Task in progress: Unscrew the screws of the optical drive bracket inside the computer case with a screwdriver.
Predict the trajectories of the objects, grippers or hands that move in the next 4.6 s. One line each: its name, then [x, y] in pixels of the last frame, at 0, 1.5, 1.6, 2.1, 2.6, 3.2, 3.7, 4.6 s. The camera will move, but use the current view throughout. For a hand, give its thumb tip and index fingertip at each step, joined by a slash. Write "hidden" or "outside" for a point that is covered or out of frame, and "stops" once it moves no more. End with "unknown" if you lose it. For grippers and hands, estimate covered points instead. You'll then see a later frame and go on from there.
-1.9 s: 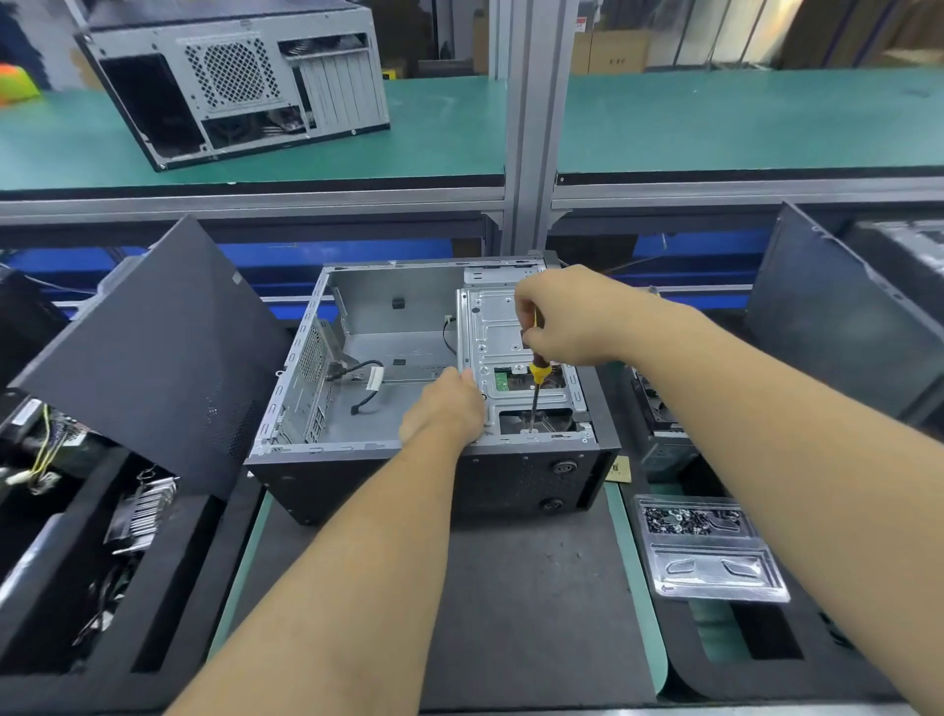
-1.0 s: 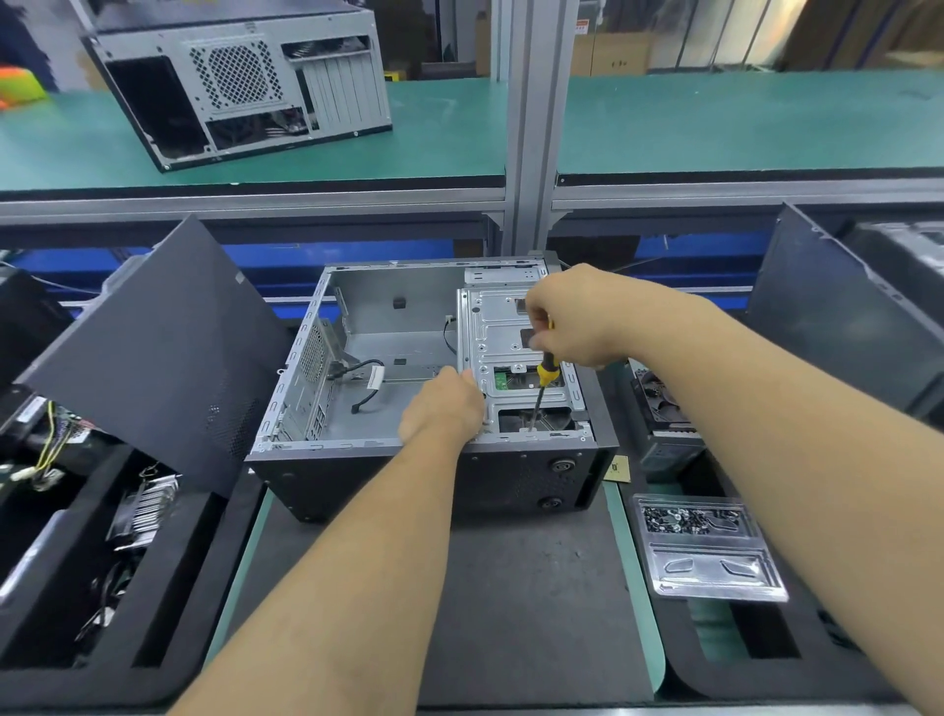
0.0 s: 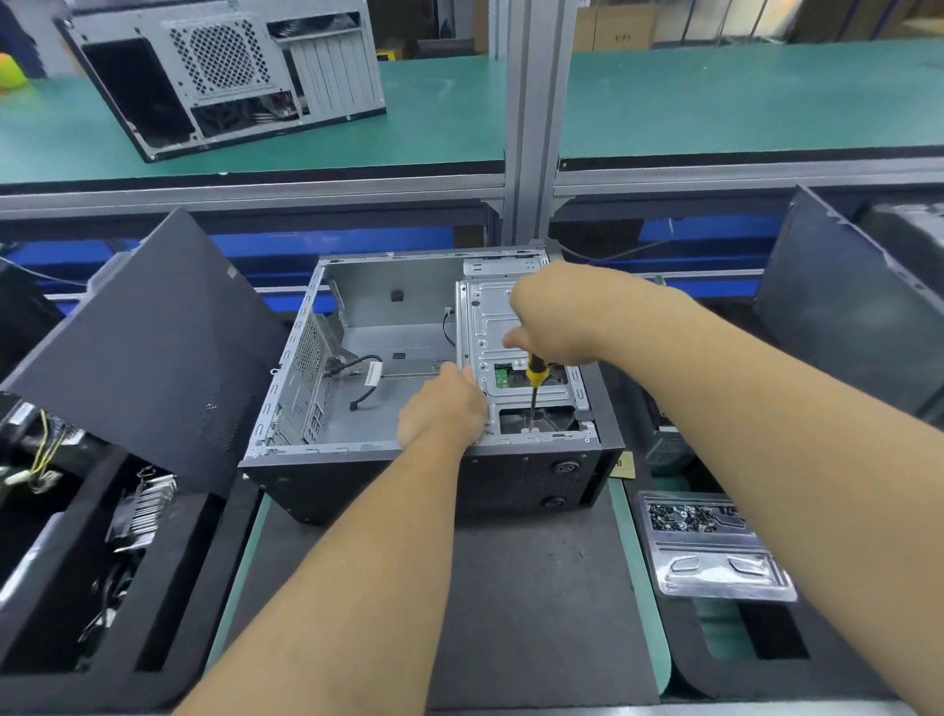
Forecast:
yellow and black screwdriver: [537, 372] [539, 350] [546, 357] [552, 366] [549, 371] [545, 354] [532, 348] [552, 359]
right hand: [503, 337]/[540, 336] [512, 327]/[530, 324] [521, 331]/[539, 330] [530, 340]/[552, 342] [521, 344]/[547, 345] [525, 328]/[545, 321] [504, 321]/[535, 316] [524, 330]/[555, 325]

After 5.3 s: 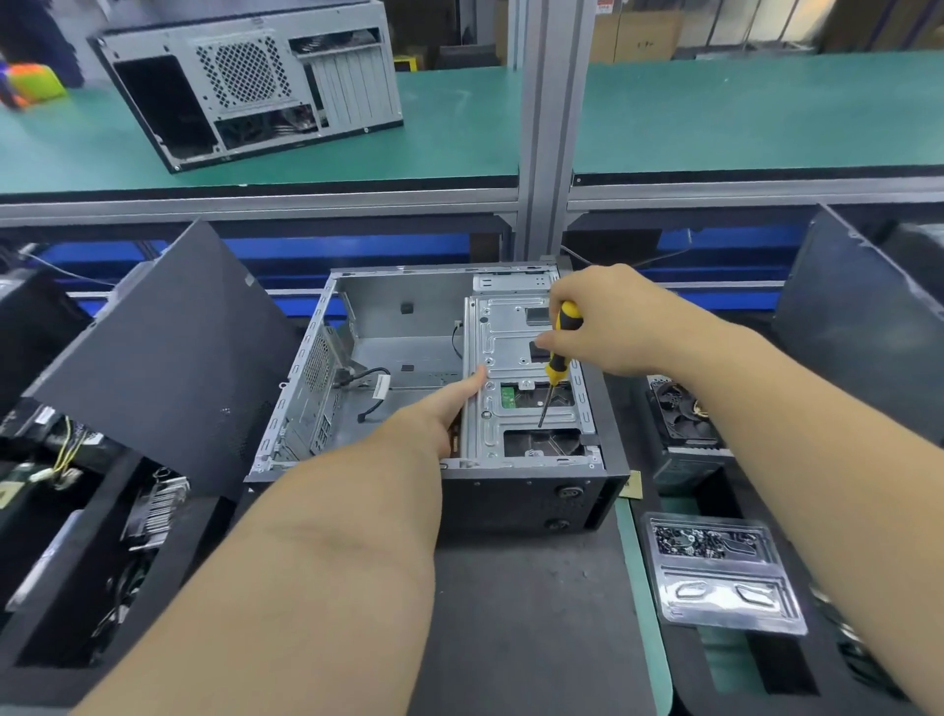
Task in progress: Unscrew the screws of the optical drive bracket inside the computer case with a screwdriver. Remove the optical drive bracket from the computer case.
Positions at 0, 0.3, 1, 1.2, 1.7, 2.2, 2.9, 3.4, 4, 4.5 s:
yellow and black screwdriver: [558, 363] [550, 377] [550, 378] [553, 366] [562, 354] [625, 358] [622, 515] [493, 520] stops
left hand: [497, 369]/[498, 401] [498, 366]/[489, 405] [494, 365]/[494, 406] [482, 362]/[433, 362] [549, 432]/[537, 418] [517, 411]/[522, 414] [529, 411]/[534, 415] [492, 407]/[487, 416] [364, 409]/[358, 418] [254, 414]/[238, 424]
right hand: [532, 336]/[563, 335] [525, 342]/[553, 341] [520, 344]/[552, 341] [527, 329]/[556, 329] [544, 316]/[572, 320] [636, 359]/[647, 367] [624, 503]/[622, 499] [535, 552]/[548, 549] [420, 520]/[415, 528] [259, 405]/[247, 393]

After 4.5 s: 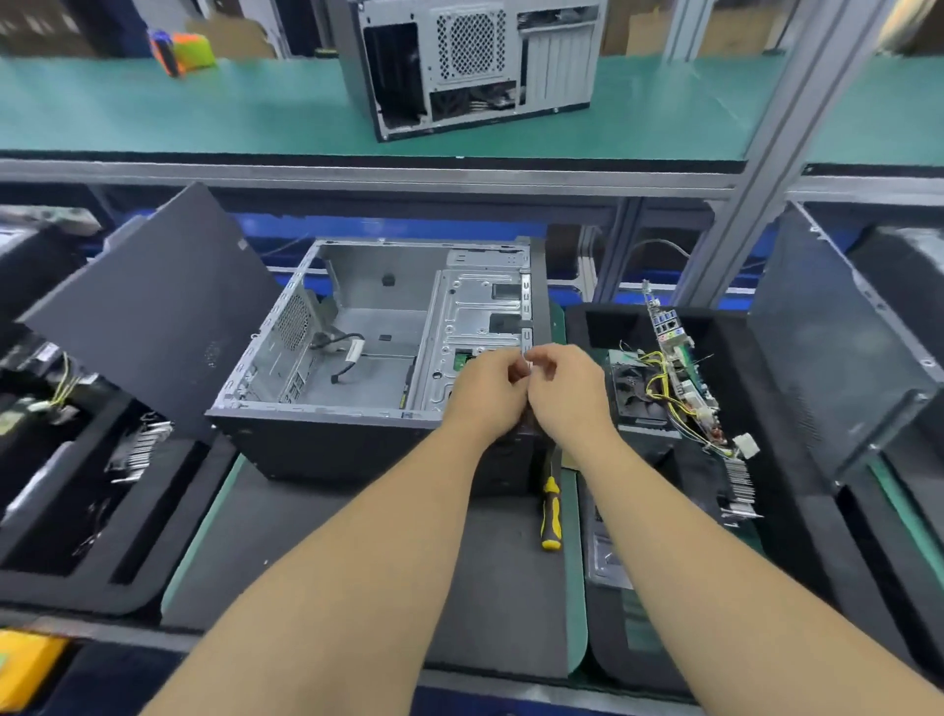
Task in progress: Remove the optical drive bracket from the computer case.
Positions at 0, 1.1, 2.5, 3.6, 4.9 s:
hard drive with green circuit board: [463, 362] [463, 362] [487, 361] [365, 375] [579, 353]
motherboard with metal port plate: [681, 365] [681, 365] [681, 365] [681, 365] [659, 352]
left hand: [525, 380]/[527, 388] [484, 359]/[489, 368] [391, 363]/[393, 357] [270, 322]/[271, 334] [553, 346]/[548, 348]
right hand: [542, 371]/[522, 359] [562, 361]/[547, 401] [552, 420]/[537, 409] [467, 341]/[481, 356] [624, 398]/[646, 376]

